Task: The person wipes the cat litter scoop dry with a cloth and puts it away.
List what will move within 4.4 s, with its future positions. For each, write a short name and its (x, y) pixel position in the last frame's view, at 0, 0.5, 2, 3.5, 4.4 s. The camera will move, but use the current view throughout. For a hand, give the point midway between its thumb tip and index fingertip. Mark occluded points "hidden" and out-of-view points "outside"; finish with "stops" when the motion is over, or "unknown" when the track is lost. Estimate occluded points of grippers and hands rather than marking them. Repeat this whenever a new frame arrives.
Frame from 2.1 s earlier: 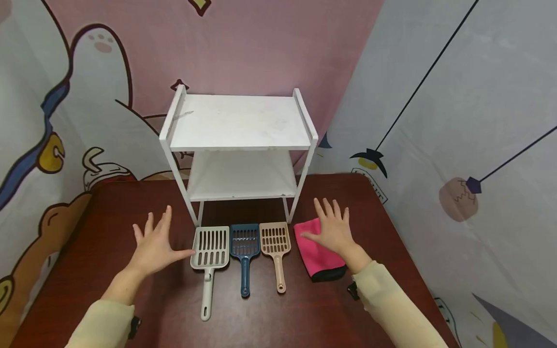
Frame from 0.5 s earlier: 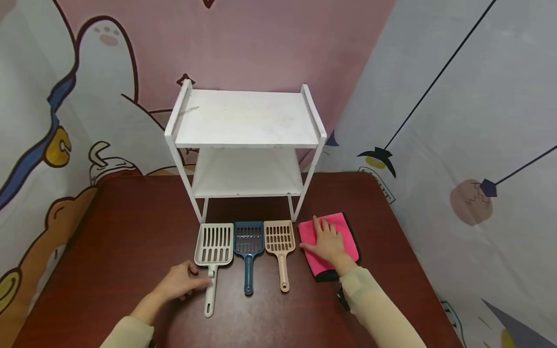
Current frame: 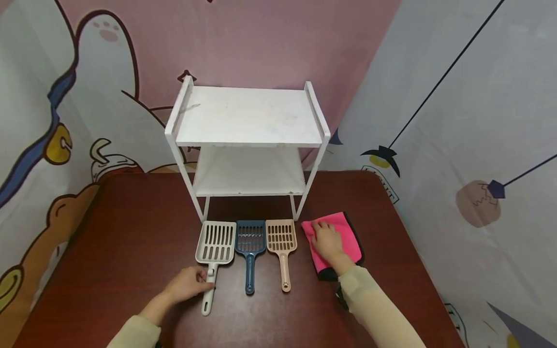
white litter scoop: (215, 252) (210, 250) (224, 246) (251, 244) (253, 245)
pink cloth: (332, 246) (334, 246) (338, 234) (293, 244) (291, 256)
left hand: (216, 286) (208, 278) (204, 268) (233, 257) (239, 253)
right hand: (319, 230) (333, 221) (354, 206) (290, 212) (276, 252)

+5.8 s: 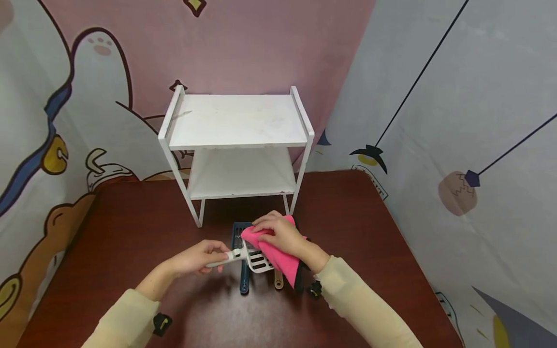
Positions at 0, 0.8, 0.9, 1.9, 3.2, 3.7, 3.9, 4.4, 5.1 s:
white litter scoop: (249, 255) (250, 248) (249, 247) (249, 243) (251, 240) (253, 242) (251, 250) (257, 249) (254, 229)
pink cloth: (278, 251) (286, 253) (291, 252) (284, 250) (286, 249) (295, 241) (287, 241) (304, 240) (318, 237)
left hand: (236, 259) (233, 255) (231, 255) (236, 249) (237, 248) (232, 249) (233, 251) (234, 252) (222, 239)
right hand: (261, 234) (278, 231) (287, 226) (276, 225) (280, 225) (290, 215) (279, 216) (296, 216) (319, 215)

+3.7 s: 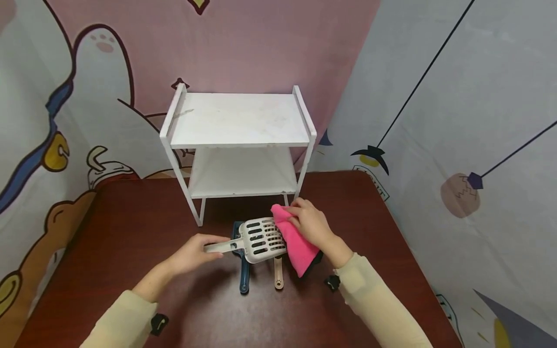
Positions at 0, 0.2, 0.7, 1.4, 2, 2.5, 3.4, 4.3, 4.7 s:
white litter scoop: (253, 242) (252, 250) (258, 249) (255, 229) (241, 187) (231, 160) (216, 131) (210, 125) (206, 120)
pink cloth: (296, 242) (287, 241) (305, 241) (319, 238) (322, 241) (321, 243) (320, 244) stops
left hand: (233, 249) (234, 251) (234, 251) (223, 239) (213, 217) (203, 197) (205, 159) (204, 164) (211, 158)
right hand: (291, 215) (280, 216) (297, 216) (320, 215) (323, 219) (322, 221) stops

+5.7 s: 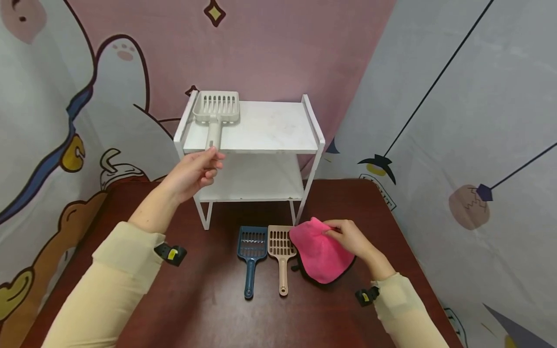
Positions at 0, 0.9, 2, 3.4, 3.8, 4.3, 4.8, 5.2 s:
blue litter scoop: (252, 251) (252, 251) (252, 251) (246, 248) (244, 249) (240, 247) (246, 244) (262, 244)
pink cloth: (323, 251) (324, 252) (322, 254) (321, 255) (321, 254) (323, 252) (320, 245) (310, 247)
left hand: (226, 153) (226, 150) (242, 249) (247, 267) (239, 263) (227, 262) (228, 257) (242, 254)
right hand: (327, 231) (328, 233) (327, 235) (325, 235) (327, 235) (329, 232) (327, 227) (313, 226)

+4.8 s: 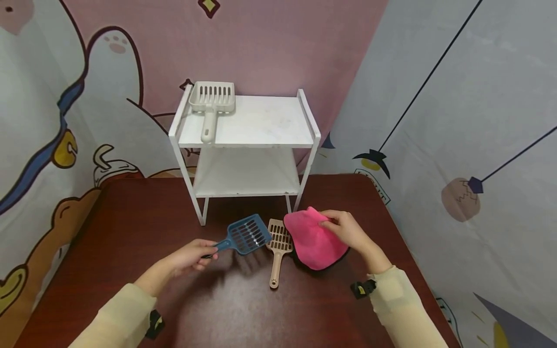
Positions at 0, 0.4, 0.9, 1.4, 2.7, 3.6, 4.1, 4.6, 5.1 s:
blue litter scoop: (243, 238) (259, 238) (260, 239) (258, 238) (264, 246) (261, 238) (260, 247) (258, 234) (255, 234)
pink cloth: (316, 239) (306, 241) (299, 244) (291, 240) (308, 245) (292, 244) (308, 245) (300, 239) (296, 249)
left hand: (225, 252) (239, 249) (242, 248) (244, 245) (242, 252) (250, 243) (241, 251) (242, 241) (243, 242)
right hand: (323, 221) (310, 221) (293, 224) (278, 233) (302, 216) (277, 227) (306, 219) (303, 212) (282, 228)

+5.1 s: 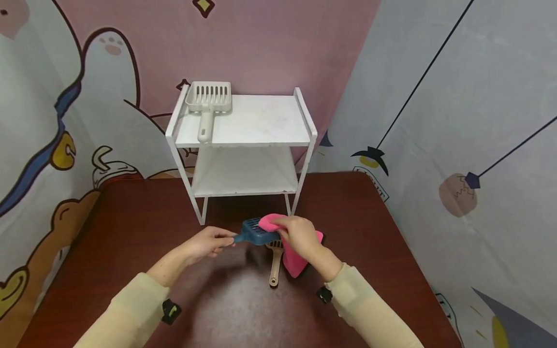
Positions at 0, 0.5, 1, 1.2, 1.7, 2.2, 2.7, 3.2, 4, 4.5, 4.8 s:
blue litter scoop: (253, 233) (253, 237) (263, 249) (265, 249) (260, 229) (259, 216) (262, 191) (259, 174) (262, 144) (261, 134) (256, 130)
pink cloth: (294, 246) (302, 243) (290, 242) (298, 246) (315, 243) (318, 239) (319, 241) (317, 242) stops
left hand: (242, 241) (236, 243) (250, 247) (248, 246) (240, 236) (238, 226) (241, 216) (243, 199) (253, 169) (260, 158) (259, 145)
right hand: (280, 226) (294, 217) (274, 223) (283, 223) (309, 220) (319, 214) (320, 217) (319, 218) (317, 220) stops

